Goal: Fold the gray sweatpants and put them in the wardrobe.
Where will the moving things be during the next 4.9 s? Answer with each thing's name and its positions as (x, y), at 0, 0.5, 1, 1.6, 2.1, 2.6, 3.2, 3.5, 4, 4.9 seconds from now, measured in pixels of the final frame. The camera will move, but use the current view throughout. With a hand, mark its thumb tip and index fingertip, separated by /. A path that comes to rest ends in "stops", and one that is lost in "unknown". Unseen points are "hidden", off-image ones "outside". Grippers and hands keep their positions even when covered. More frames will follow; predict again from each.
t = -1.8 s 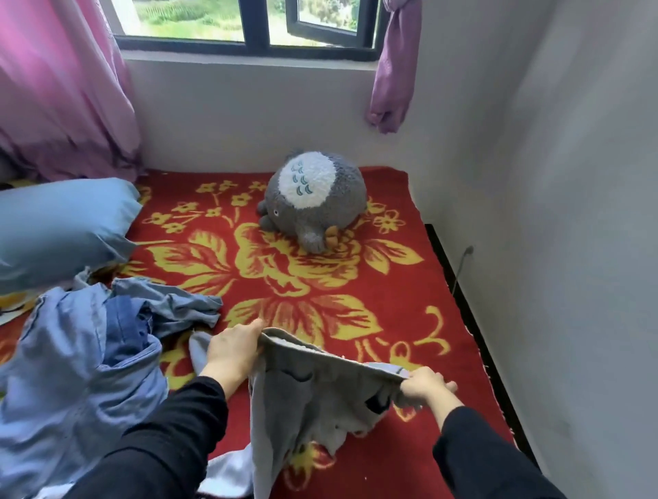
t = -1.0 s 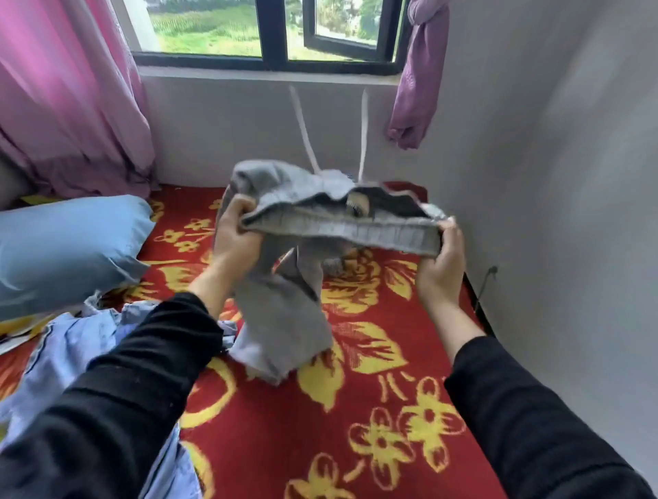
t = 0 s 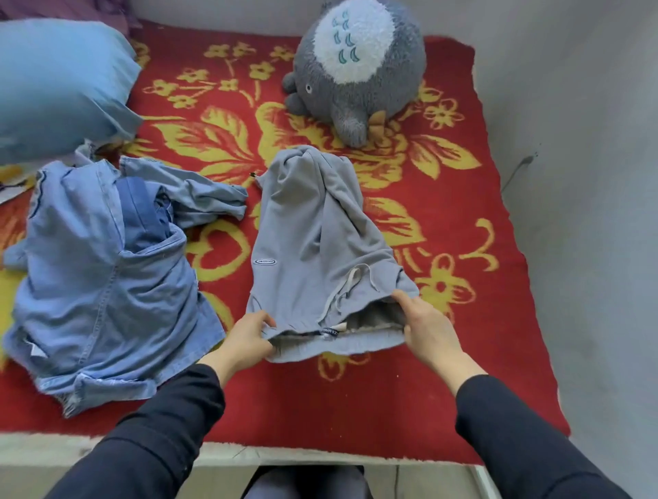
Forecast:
gray sweatpants: (317, 257) (323, 288) (319, 303) (311, 270) (333, 259) (332, 267) (326, 253) (322, 247) (308, 238) (324, 236)
left hand: (268, 346)/(274, 328) (261, 408)/(272, 394) (274, 381)/(276, 363) (273, 232)/(259, 224) (262, 230)/(263, 232) (304, 233)/(307, 221) (284, 210)/(296, 205) (318, 183)/(307, 199) (283, 147)/(262, 130) (386, 223)/(384, 221)
right hand: (415, 326)/(392, 295) (438, 401)/(425, 391) (393, 355)/(387, 348) (332, 228)/(338, 220) (417, 204)/(415, 209) (359, 241)/(356, 206) (353, 183)/(366, 186) (339, 192)/(348, 193) (320, 155)/(327, 141) (427, 174)/(427, 179)

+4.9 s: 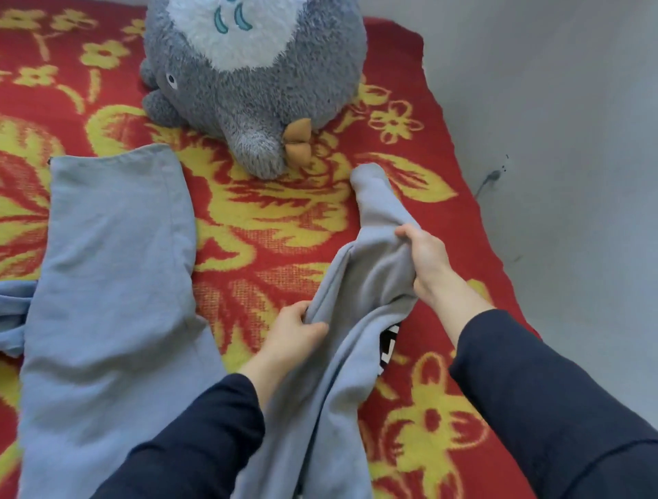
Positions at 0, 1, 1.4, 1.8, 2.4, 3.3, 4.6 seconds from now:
gray sweatpants: (206, 376) (220, 395) (216, 467) (212, 491) outside outside (180, 495)
left hand: (328, 323)/(325, 315) (304, 380)/(301, 362) outside outside outside outside outside
right hand: (391, 230)/(393, 237) (370, 328)/(376, 328) (372, 416)/(368, 409) (356, 475)/outside outside outside (215, 458)/(230, 420)

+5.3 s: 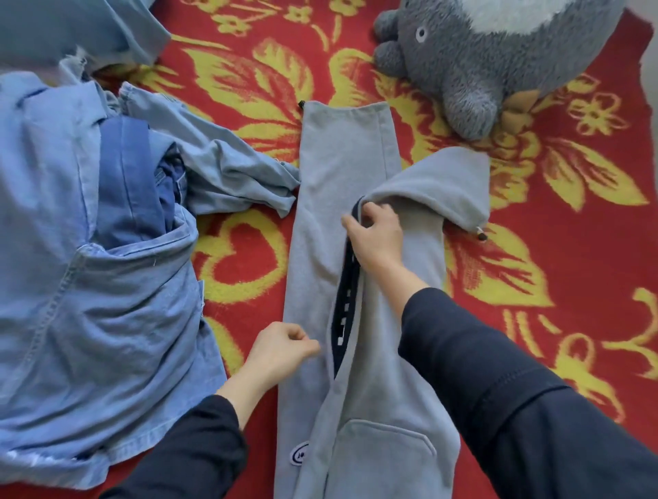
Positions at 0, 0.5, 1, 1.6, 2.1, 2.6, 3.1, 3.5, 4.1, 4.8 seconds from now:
gray sweatpants: (365, 319) (358, 317) (355, 280) (343, 235) (344, 253) (353, 304) (357, 361) (368, 440) (373, 480) (377, 298)
left hand: (313, 346)/(307, 353) (326, 358)/(326, 357) (316, 260)/(289, 233) (302, 240)/(279, 239) (301, 243)/(274, 236) (310, 343)/(274, 283) outside/(265, 480) outside outside (301, 148)/(314, 155)
right hand: (346, 214)/(355, 229) (338, 266)/(335, 253) (408, 211)/(419, 225) (324, 112)/(327, 92) (319, 187)/(321, 168) (363, 367)/(377, 332) outside outside outside (425, 210)/(426, 198)

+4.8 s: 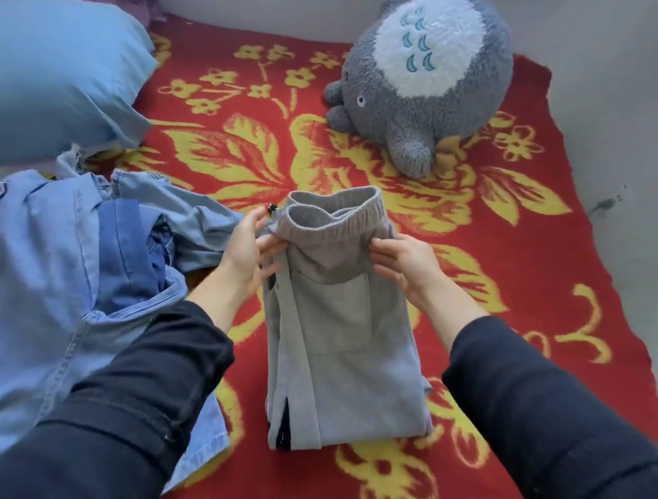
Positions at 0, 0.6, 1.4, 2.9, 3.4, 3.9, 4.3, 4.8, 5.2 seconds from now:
gray sweatpants: (344, 324) (340, 316) (341, 324) (370, 480) (357, 394) (353, 398) (353, 390) (351, 399) (350, 403)
left hand: (266, 212)/(278, 214) (325, 437)/(288, 405) (270, 441)/(273, 447) outside (316, 329)/(313, 333) (317, 334)/(299, 310) (311, 455)/(281, 460) (277, 462)/(256, 414) (326, 343)/(300, 315)
right hand: (373, 246)/(375, 236) (400, 389)/(425, 365) (434, 405)/(435, 413) outside (387, 326)/(400, 337) (360, 339)/(361, 298) (403, 413)/(423, 419) (411, 391)/(428, 371) (362, 358)/(357, 303)

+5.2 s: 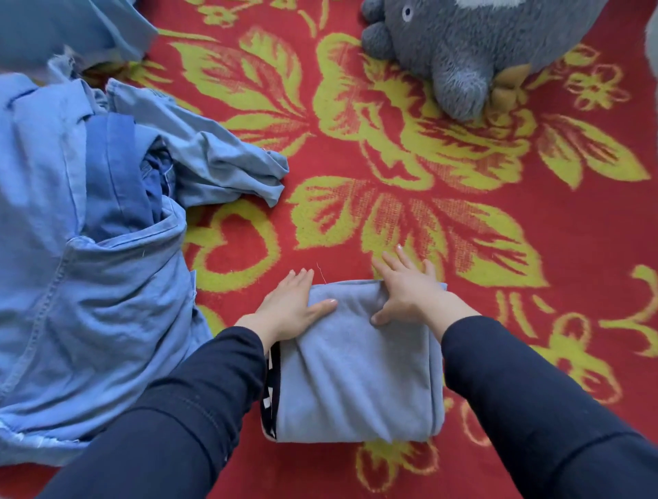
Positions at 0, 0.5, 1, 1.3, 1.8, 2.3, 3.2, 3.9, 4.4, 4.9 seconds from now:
gray sweatpants: (355, 365) (350, 430) outside hidden hidden hidden outside outside outside outside
left hand: (335, 300)/(309, 267) (333, 382)/(312, 352) outside unknown
right hand: (373, 320)/(375, 260) (380, 368)/(385, 335) outside unknown

